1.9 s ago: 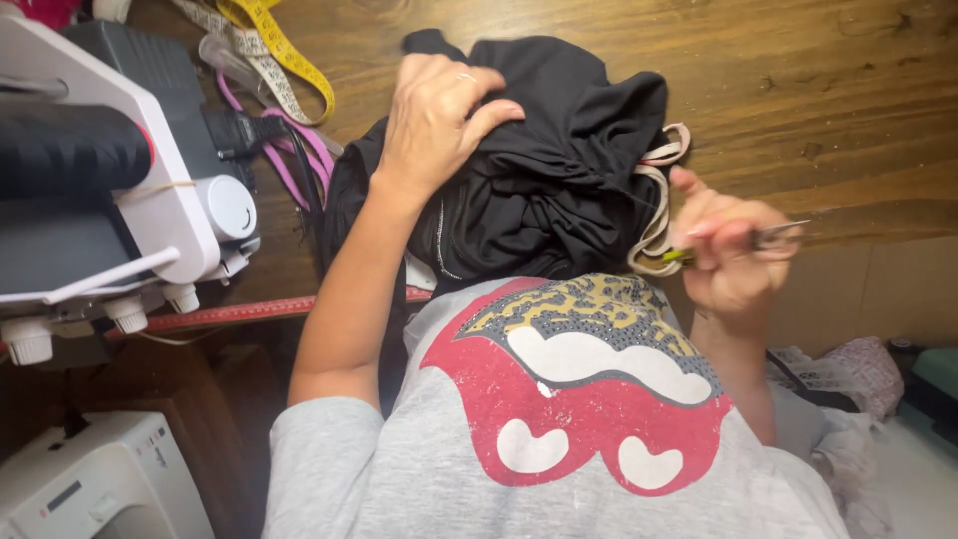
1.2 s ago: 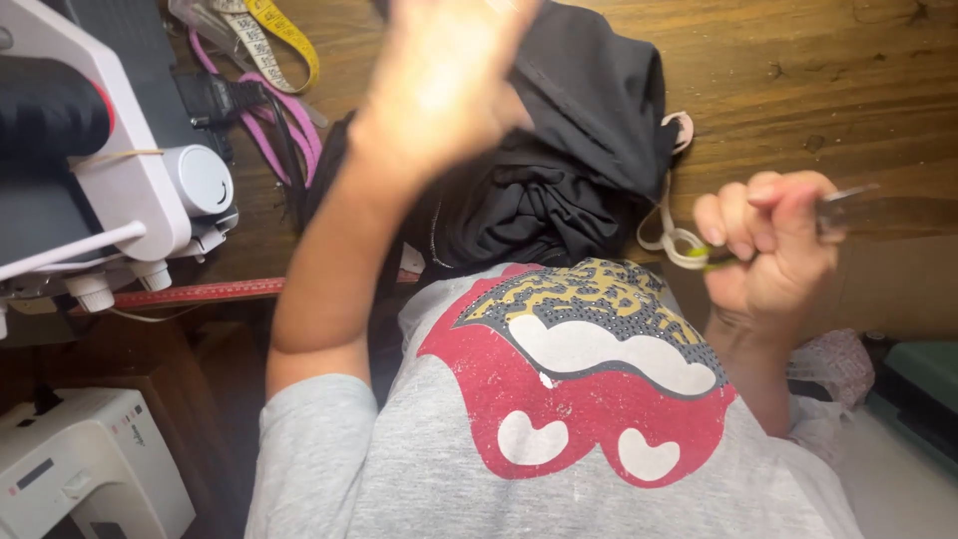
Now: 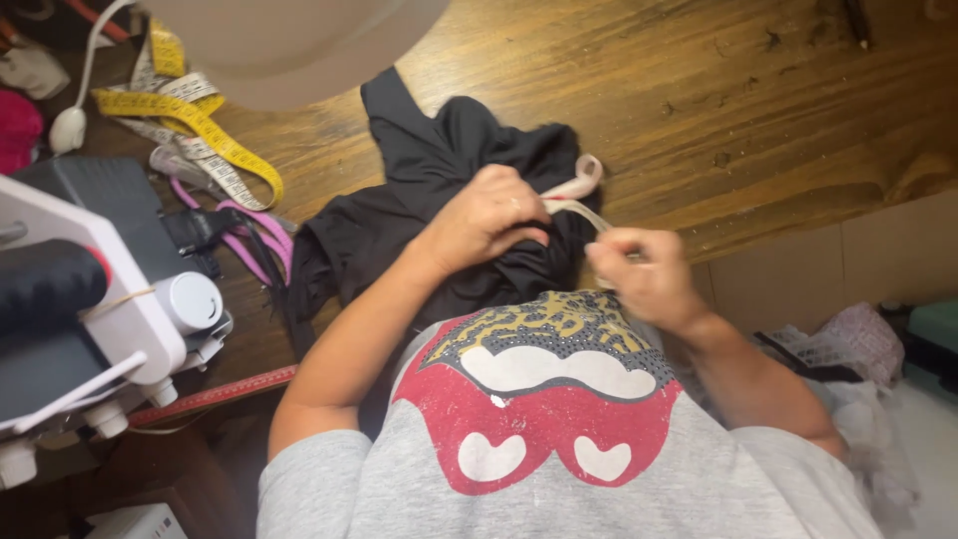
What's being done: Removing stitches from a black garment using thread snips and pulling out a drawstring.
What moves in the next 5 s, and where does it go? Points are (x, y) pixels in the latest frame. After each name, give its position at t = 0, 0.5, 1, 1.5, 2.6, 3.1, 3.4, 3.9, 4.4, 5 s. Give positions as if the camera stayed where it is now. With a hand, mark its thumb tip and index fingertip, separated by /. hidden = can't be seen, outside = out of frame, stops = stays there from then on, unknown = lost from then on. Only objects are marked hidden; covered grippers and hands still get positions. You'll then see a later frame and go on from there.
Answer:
black garment: (434, 202) (434, 202) (434, 202) (434, 202) (460, 204) (464, 202) (466, 200) (493, 217) (481, 236) (469, 239)
green thread snips: (629, 256) (911, 271) (763, 197) outside hidden hidden hidden hidden hidden hidden
beige drawstring: (576, 198) (642, 248) (650, 201) (615, 116) (703, 88) stops
left hand: (551, 245)/(552, 223) (514, 183)/(498, 159) (705, 266)/(660, 257) outside/(549, 58) (382, 101)/(359, 117) unknown
right hand: (592, 245)/(598, 261) (953, 222)/(929, 218) (846, 114)/(808, 132) (635, 40)/outside unknown

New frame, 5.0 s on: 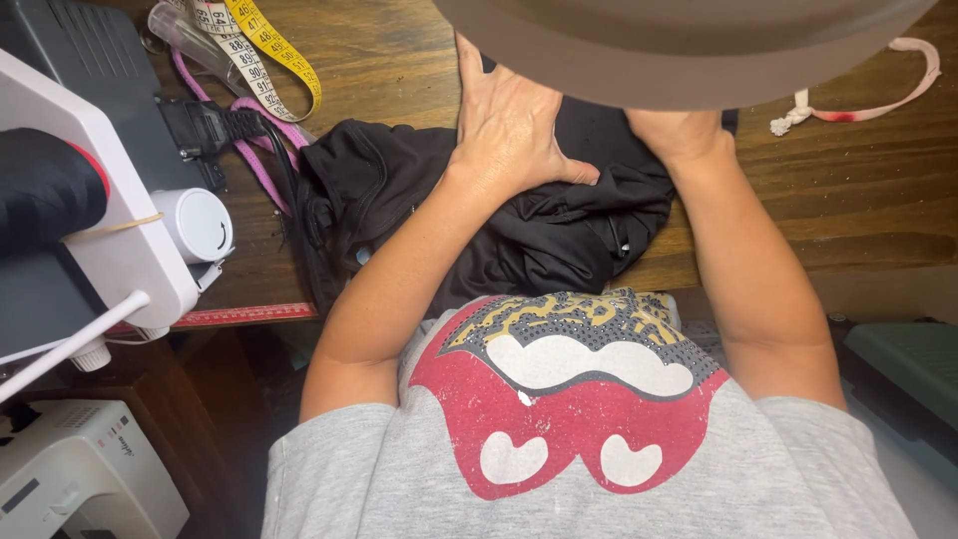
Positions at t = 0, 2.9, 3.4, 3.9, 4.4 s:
black garment: (524, 202) (568, 175) (589, 174) (563, 168) (592, 196)
left hand: (598, 178)/(579, 52) (598, 278)/(611, 262) (589, 214)/(596, 75) (589, 241)/(602, 212) (585, 137)/(592, 123)

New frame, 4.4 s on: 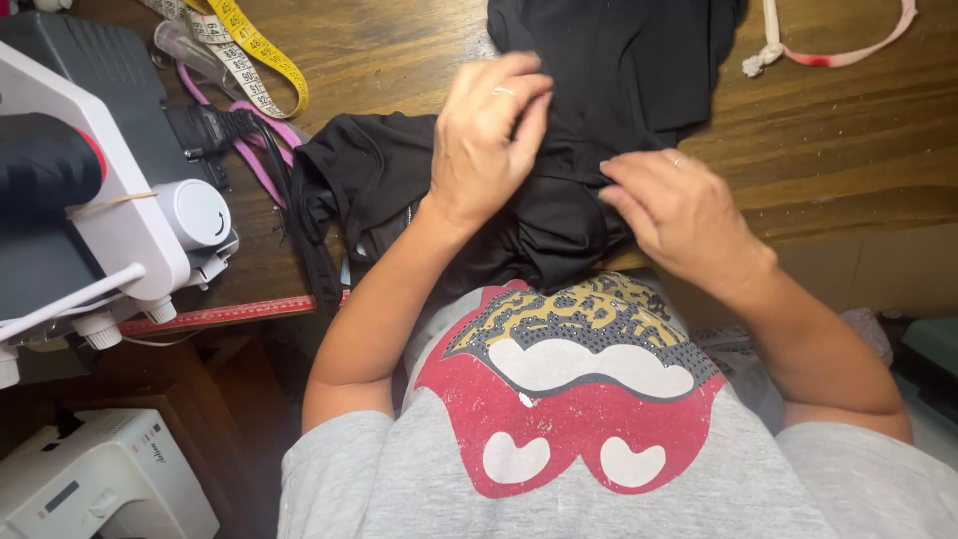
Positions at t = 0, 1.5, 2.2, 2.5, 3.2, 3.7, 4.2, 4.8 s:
black garment: (554, 150) (544, 159) (538, 166) (534, 167) (527, 170) stops
left hand: (550, 100)/(553, 83) (585, 172)/outside (580, 159)/(580, 18) (581, 158)/(583, 20) (584, 164)/(580, 10) (582, 158)/(585, 11) (583, 161)/(589, 10) (579, 170)/(585, 7)
right hand: (604, 184)/(604, 157) (587, 45)/(616, 53) (583, 83)/(587, 58) (579, 73)/(589, 65) (613, 58)/(619, 57) (584, 53)/(592, 63) (603, 55)/(606, 60) (585, 87)/(600, 92)

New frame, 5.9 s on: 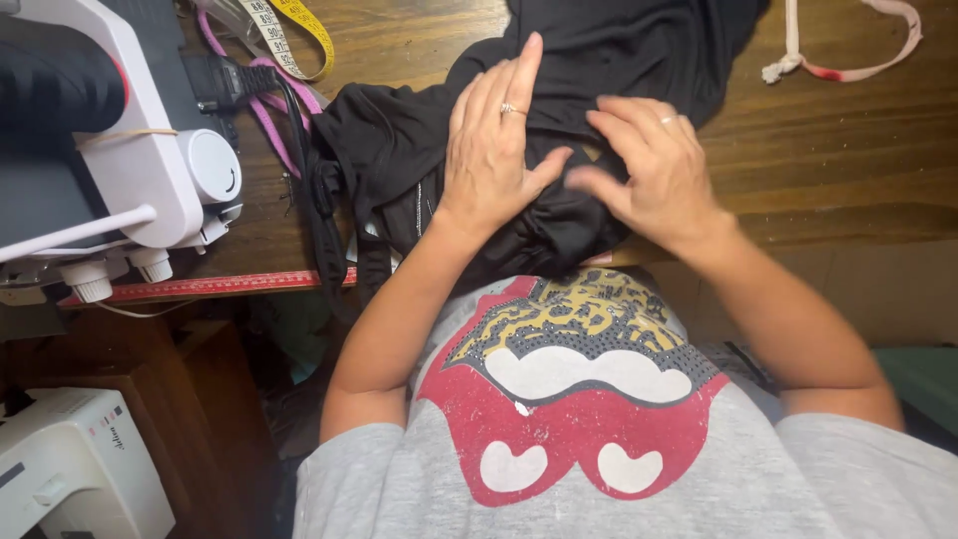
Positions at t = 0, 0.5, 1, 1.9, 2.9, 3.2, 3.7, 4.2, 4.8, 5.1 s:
black garment: (546, 135) (542, 99) (517, 113) (680, 172) (631, 151) (629, 150) (636, 152) (637, 143) stops
left hand: (564, 147)/(531, 51) (511, 120)/(528, 139) (492, 142)/(482, 110) (618, 168)/(603, 109) (592, 181)/(547, 115) (580, 134)/(570, 93) (606, 140)/(601, 130) (638, 153)/(630, 125) (628, 153)/(618, 132) (648, 178)/(599, 156)
right hand: (589, 138)/(612, 100) (516, 199)/(516, 133) outside (587, 185)/(616, 100) (847, 189)/(909, 151) (708, 202)/(725, 144) (670, 154)/(671, 155) (658, 149)/(678, 128) (841, 124)/(821, 130) (746, 153)/(733, 162)

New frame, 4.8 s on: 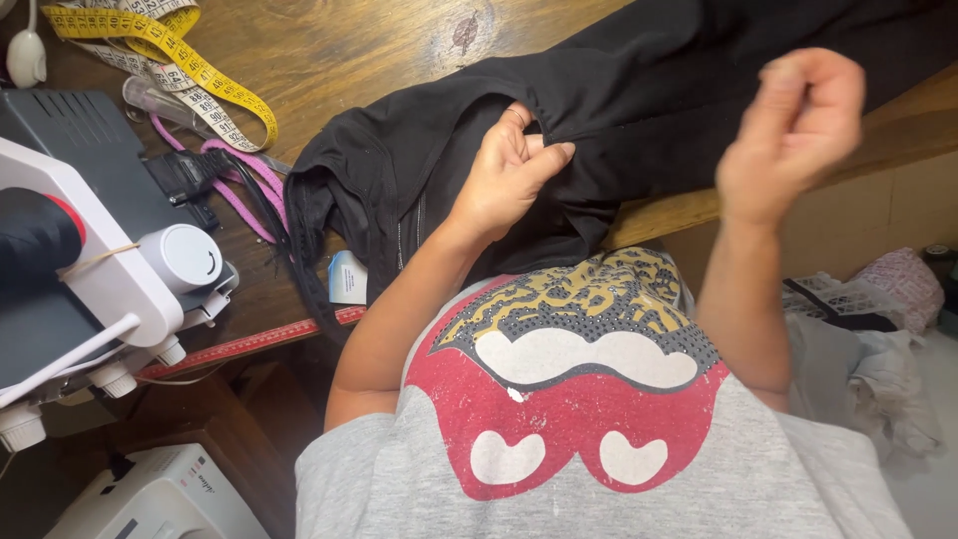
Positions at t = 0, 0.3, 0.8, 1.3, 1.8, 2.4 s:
black garment: (584, 135) (589, 127) (591, 121) (605, 120) (605, 117) (614, 120)
left hand: (570, 145)/(559, 125) (602, 161)/(551, 150) (580, 160)/(589, 151) (609, 140)/(617, 124) (607, 129)/(611, 127) (602, 123)/(618, 136)
right hand: (771, 69)/(756, 78) (678, 122)/(669, 134) (645, 115)/(639, 124) (674, 126)/(670, 132) (662, 124)/(657, 126) (670, 117)/(667, 115)

